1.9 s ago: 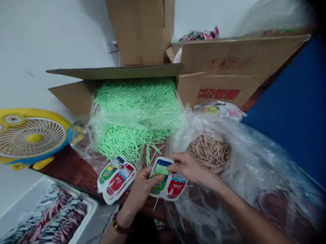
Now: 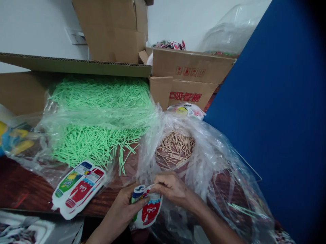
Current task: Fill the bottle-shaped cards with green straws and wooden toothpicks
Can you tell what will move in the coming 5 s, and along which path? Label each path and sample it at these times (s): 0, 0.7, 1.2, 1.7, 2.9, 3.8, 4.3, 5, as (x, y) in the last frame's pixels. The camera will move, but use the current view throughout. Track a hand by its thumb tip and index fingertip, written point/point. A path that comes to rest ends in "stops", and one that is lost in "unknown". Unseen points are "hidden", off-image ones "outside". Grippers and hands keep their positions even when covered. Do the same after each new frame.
bunch of wooden toothpicks: hidden hidden hidden hidden hidden (176, 150) (164, 154) (173, 162)
left hand: (149, 197)/(149, 199) (148, 199)/(148, 205) (145, 198)/(145, 204) (143, 198)/(143, 203) (143, 200)/(142, 205) (144, 200)/(144, 203) (142, 199)/(142, 203) (151, 202)/(152, 201)
right hand: (151, 187)/(157, 194) (175, 160)/(174, 149) (176, 157)/(173, 155) (182, 155)/(180, 157) unknown

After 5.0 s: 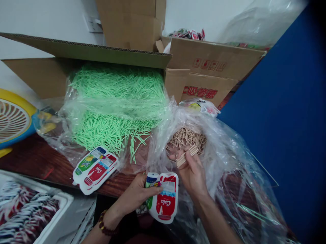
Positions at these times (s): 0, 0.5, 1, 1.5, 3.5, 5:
bottle-shaped Sprite and Cola card: (161, 196) (159, 198) (157, 189) (158, 182) (232, 183) (232, 183)
bottle-shaped Sprite and Cola card: (96, 168) (96, 168) (96, 168) (96, 168) (99, 169) (79, 174)
bunch of wooden toothpicks: (187, 156) (178, 164) (163, 176) (164, 175) hidden hidden
left hand: (163, 189)/(163, 189) (160, 191)/(161, 187) (158, 183)/(158, 182) (157, 177)/(155, 176) (95, 164)/(92, 161) (68, 163)/(74, 162)
right hand: (187, 152)/(186, 150) (174, 163)/(174, 160) (166, 168)/(160, 159) (161, 180)/(159, 169) unknown

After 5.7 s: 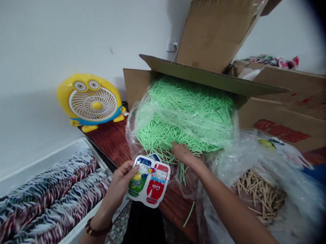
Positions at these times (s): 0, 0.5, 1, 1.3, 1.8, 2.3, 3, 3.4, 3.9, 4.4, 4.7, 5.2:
bottle-shaped Sprite and Cola card: (149, 181) (163, 197) (169, 206) (174, 218) (168, 188) (152, 161) (194, 238) (200, 240) (205, 227) (201, 212) (203, 214) (216, 220)
bunch of green straws: (175, 146) (195, 155) (195, 162) (195, 164) (204, 169) (199, 168) (214, 180) (217, 192) (206, 196) (194, 200) (196, 198) (206, 203)
left hand: (141, 168)/(140, 169) (154, 178)/(155, 174) (159, 184)/(158, 178) (166, 191)/(163, 191) (161, 170)/(159, 170) (147, 150)/(147, 148) (191, 200)/(186, 209) (191, 200)/(186, 211) (193, 198)/(190, 201) (195, 199)/(194, 195) (201, 203)/(199, 201) (214, 214)/(210, 208)
right hand: (174, 151)/(171, 150) (191, 160)/(189, 158) (190, 164)/(187, 164) (192, 165)/(189, 164) (204, 165)/(201, 164) (196, 168)/(194, 168) (218, 177)/(215, 173) (222, 189)/(213, 183) (213, 198)/(203, 176) (210, 201)/(208, 207) (212, 205)/(210, 207) (225, 208)/(222, 213)

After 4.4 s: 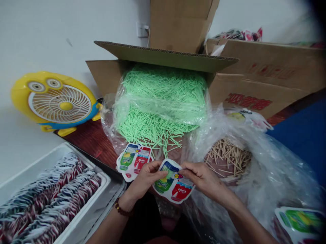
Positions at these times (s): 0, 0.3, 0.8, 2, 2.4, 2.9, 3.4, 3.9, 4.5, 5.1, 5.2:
bottle-shaped Sprite and Cola card: (173, 182) (176, 183) (186, 185) (201, 198) (193, 193) (190, 190) (193, 193) (192, 195) (194, 195) (218, 199) (219, 200)
bunch of green straws: (168, 174) (170, 171) (179, 174) hidden hidden hidden hidden hidden hidden hidden hidden
bunch of wooden toothpicks: hidden hidden hidden hidden hidden hidden (235, 153) (229, 163) (229, 163) (253, 167) (250, 171)
left hand: (167, 173)/(169, 170) (172, 175)/(173, 174) (183, 180)/(182, 177) (208, 191)/(197, 196) (198, 185)/(189, 190) (196, 183)/(188, 188) (198, 185)/(190, 189) (197, 185)/(190, 187) (201, 187)/(193, 191) (223, 191)/(219, 194) (225, 192)/(221, 195)
right hand: (180, 171)/(180, 177) (183, 174)/(182, 177) (194, 174)/(193, 179) (236, 155)/(231, 157) (239, 148)/(232, 144) (236, 146)/(229, 143) (232, 150)/(228, 153) (227, 162)/(222, 162) (228, 163)/(222, 164) (256, 164)/(251, 161) (253, 165)/(247, 162)

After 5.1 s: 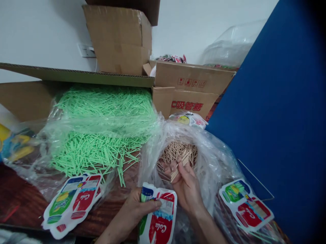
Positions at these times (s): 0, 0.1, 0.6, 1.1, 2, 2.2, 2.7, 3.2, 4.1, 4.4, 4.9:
bottle-shaped Sprite and Cola card: (158, 214) (159, 215) (161, 212) (162, 204) (163, 187) (163, 185) (162, 186) (160, 185) (168, 196) (186, 196) (203, 195)
bunch of wooden toothpicks: (180, 167) (178, 172) (176, 176) (174, 175) (170, 180) (171, 177) (170, 176) (170, 172) (177, 184) (193, 188) (209, 187)
left hand: (162, 202)/(162, 206) (163, 203)/(163, 207) (165, 201)/(165, 198) (167, 195)/(167, 189) (166, 177)/(166, 176) (166, 174)/(166, 172) (166, 172)/(165, 171) (165, 172)/(162, 171) (172, 185)/(168, 183) (193, 193)/(188, 189) (207, 194)/(201, 188)
right hand: (181, 164)/(179, 162) (179, 166)/(176, 164) (174, 175)/(170, 171) (177, 167)/(168, 170) (173, 163)/(163, 164) (172, 160)/(163, 160) (184, 147)/(173, 149) (169, 180)/(165, 168) (180, 194)/(173, 181) (197, 197)/(189, 187) (216, 196)/(206, 193)

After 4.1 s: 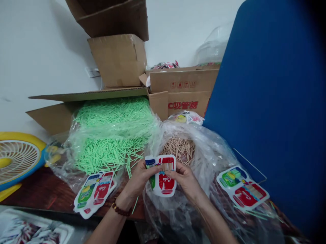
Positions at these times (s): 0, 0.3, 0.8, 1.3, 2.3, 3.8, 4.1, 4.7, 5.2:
bottle-shaped Sprite and Cola card: (161, 175) (175, 176) (191, 176) (187, 181) (137, 198) (146, 217) (143, 218) (155, 205) (243, 185)
bunch of wooden toothpicks: (168, 167) (182, 169) (198, 170) (194, 174) (141, 186) (150, 205) (148, 205) hidden hidden
single wooden toothpick: hidden hidden hidden hidden (169, 165) (150, 182) hidden hidden hidden
left hand: (163, 167)/(162, 167) (181, 172)/(178, 172) (195, 174)/(192, 172) (192, 178)/(190, 176) (141, 190)/(138, 188) (147, 210)/(150, 203) (148, 210)/(150, 204) (156, 200)/(157, 195) (153, 199)/(156, 197)
right hand: (168, 171)/(166, 165) (183, 174)/(180, 170) (202, 175)/(196, 175) (197, 179)/(192, 176) (173, 165)/(171, 167) (150, 179)/(153, 174) (151, 185)/(147, 195) (161, 192)/(163, 192) (253, 176)/(258, 177)

